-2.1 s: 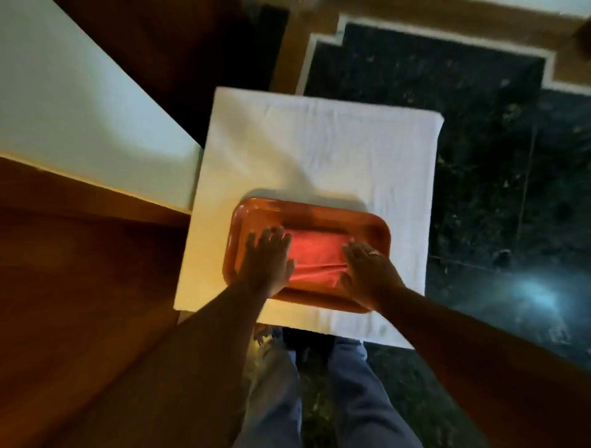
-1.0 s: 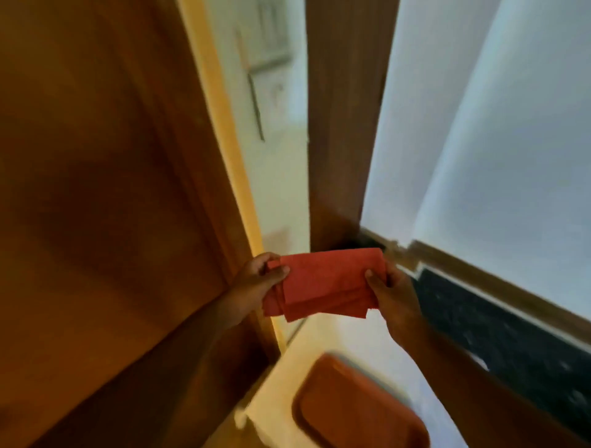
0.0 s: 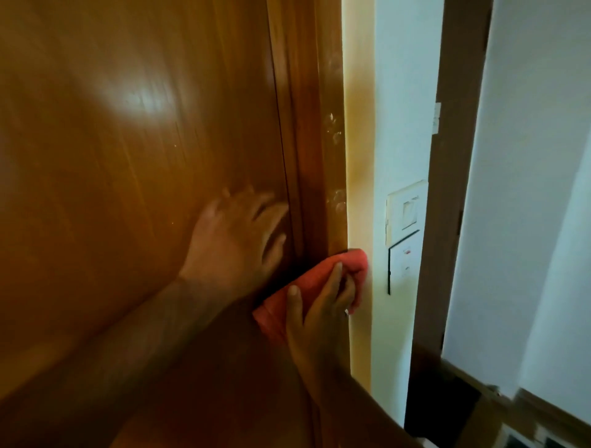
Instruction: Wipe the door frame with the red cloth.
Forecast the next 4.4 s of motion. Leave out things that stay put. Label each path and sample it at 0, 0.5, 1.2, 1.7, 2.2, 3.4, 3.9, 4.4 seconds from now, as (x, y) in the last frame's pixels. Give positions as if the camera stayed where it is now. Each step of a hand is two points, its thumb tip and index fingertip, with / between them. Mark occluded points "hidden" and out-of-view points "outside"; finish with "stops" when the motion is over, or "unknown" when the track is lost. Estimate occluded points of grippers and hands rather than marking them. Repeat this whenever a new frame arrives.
red cloth: (309, 288) (308, 238) (314, 187) (308, 180) (297, 99) (303, 40) (310, 107) outside
left hand: (286, 236)/(282, 198) (265, 197)/(254, 142) (266, 197)/(255, 139) (253, 140)/(236, 70) (233, 69)/outside (229, 76)/outside (229, 76)/outside outside
right hand: (292, 283)/(338, 261) (279, 238)/(334, 214) (295, 199)/(334, 157) (285, 180)/(325, 143) (265, 81)/(313, 31) outside (296, 91)/(307, 16) outside

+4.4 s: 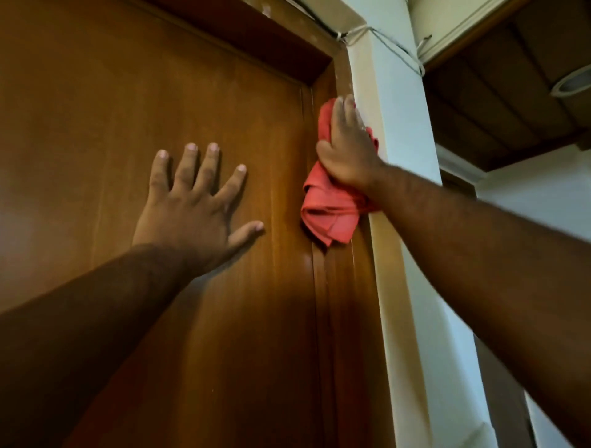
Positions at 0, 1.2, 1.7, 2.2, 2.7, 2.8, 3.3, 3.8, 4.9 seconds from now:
red cloth: (334, 180) (268, 78) (310, 65) outside (253, 14) outside (323, 85) (336, 86) outside
left hand: (263, 220)/(240, 164) (264, 219)/(236, 160) (50, 139)/(27, 64) outside outside outside (79, 151)/(58, 78) (296, 227)/(274, 174) (298, 311)/(282, 244)
right hand: (322, 143)/(342, 99) (254, 54)/outside (297, 78)/(298, 1) outside (223, 25)/outside outside (311, 82)/(328, 25) (336, 70)/(341, 34) (355, 426)/(370, 318)

